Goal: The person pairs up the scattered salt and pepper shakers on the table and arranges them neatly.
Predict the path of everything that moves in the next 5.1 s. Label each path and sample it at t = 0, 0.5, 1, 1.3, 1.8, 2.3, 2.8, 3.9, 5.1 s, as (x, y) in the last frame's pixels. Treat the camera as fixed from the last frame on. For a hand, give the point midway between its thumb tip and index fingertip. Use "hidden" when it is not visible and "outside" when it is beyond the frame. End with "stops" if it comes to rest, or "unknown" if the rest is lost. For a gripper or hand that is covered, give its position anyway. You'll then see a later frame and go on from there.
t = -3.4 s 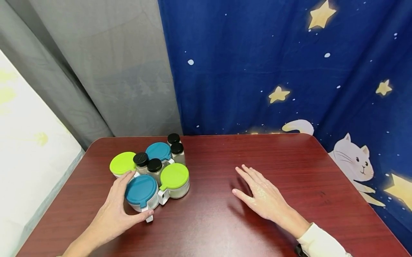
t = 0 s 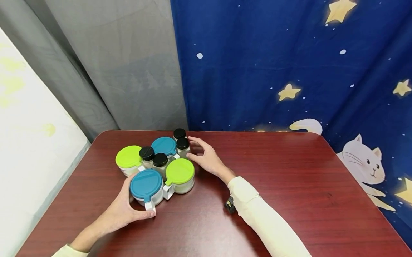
blue-lidded seasoning pot with white handle: (147, 188) (147, 188) (147, 189) (147, 190) (146, 191) (146, 192) (146, 192) (146, 193) (143, 200)
glass shaker with black cap: (183, 148) (183, 150) (185, 149) (189, 150) (192, 151) (195, 153) (195, 154) (199, 155) (205, 156)
left hand: (143, 191) (141, 191) (143, 191) (143, 193) (141, 194) (141, 195) (143, 193) (145, 194) (141, 200)
right hand: (184, 147) (180, 148) (181, 148) (184, 148) (188, 149) (190, 152) (190, 152) (193, 152) (199, 153)

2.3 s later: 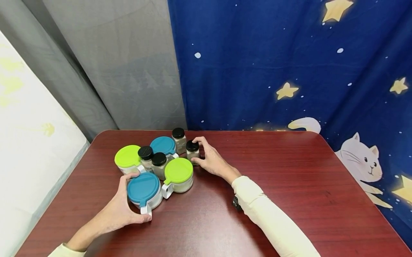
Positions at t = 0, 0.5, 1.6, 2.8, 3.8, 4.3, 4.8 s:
blue-lidded seasoning pot with white handle: (145, 191) (145, 191) (145, 192) (142, 198) (146, 204) (148, 205) (149, 207)
glass shaker with black cap: (193, 152) (194, 153) (197, 154) (203, 155) (211, 157) (214, 158) (216, 159)
left hand: (140, 194) (142, 192) (144, 193) (140, 199) (145, 205) (147, 207) (149, 209)
right hand: (189, 151) (188, 151) (192, 152) (197, 152) (206, 154) (209, 155) (212, 157)

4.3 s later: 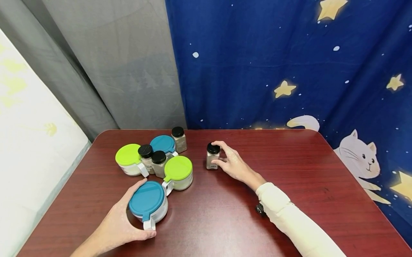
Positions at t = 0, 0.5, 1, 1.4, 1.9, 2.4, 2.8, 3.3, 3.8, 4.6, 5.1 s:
blue-lidded seasoning pot with white handle: (148, 202) (149, 204) (153, 205) (157, 204) (161, 204) (168, 203) (173, 202) (179, 201) (188, 195) (203, 186) (211, 182)
glass shaker with black cap: (213, 156) (215, 157) (220, 161) (223, 162) (226, 163) (228, 163) (232, 165) (236, 164) (241, 163) (246, 163) (249, 163)
left hand: (147, 204) (148, 206) (153, 206) (156, 207) (160, 206) (168, 205) (172, 204) (178, 204) (187, 198) (203, 188) (211, 184)
right hand: (208, 154) (211, 155) (216, 159) (220, 160) (223, 161) (224, 161) (228, 162) (233, 162) (238, 161) (244, 161) (246, 161)

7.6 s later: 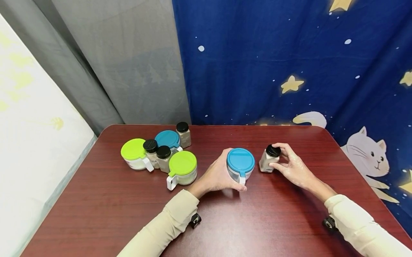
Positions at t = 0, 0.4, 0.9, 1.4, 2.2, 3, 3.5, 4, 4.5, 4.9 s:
blue-lidded seasoning pot with white handle: (240, 165) (244, 162) (247, 159) (250, 156) (258, 151) (263, 150) (265, 149) stops
glass shaker with black cap: (270, 158) (273, 157) (275, 155) (277, 154) (281, 150) (283, 149) stops
left hand: (238, 169) (241, 166) (245, 163) (248, 159) (255, 155) (261, 153) (263, 152) (264, 153) (264, 151) (258, 148)
right hand: (269, 156) (272, 154) (274, 152) (277, 150) (280, 147) (283, 147) (284, 146) (283, 146) (284, 144) (293, 142)

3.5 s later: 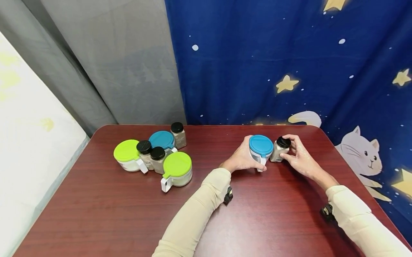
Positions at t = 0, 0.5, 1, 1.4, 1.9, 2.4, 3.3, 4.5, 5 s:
left hand: (258, 152) (259, 153) (259, 151) (254, 148) (248, 145) (240, 149) (205, 161) (170, 173) (169, 177)
right hand: (279, 146) (278, 146) (279, 144) (288, 141) (292, 142) (290, 148) (270, 173) (239, 172) (229, 163)

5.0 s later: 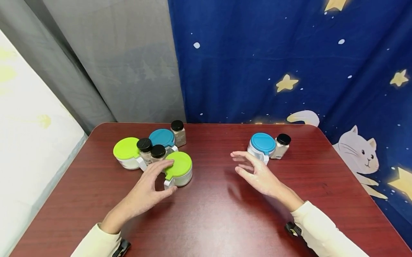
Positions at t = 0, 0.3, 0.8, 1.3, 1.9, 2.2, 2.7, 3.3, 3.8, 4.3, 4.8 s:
green-lidded seasoning pot with white handle: (178, 168) (179, 170) (178, 171) (178, 172) (174, 177) (173, 180) (170, 184) (167, 188) stops
left hand: (170, 175) (169, 177) (169, 181) (169, 183) (169, 189) (170, 192) (167, 190) (167, 190) (168, 191) (165, 194) (165, 194)
right hand: (230, 162) (223, 155) (209, 154) (200, 154) (188, 154) (182, 153) (170, 154) (159, 155) (155, 155) (159, 156) (159, 158)

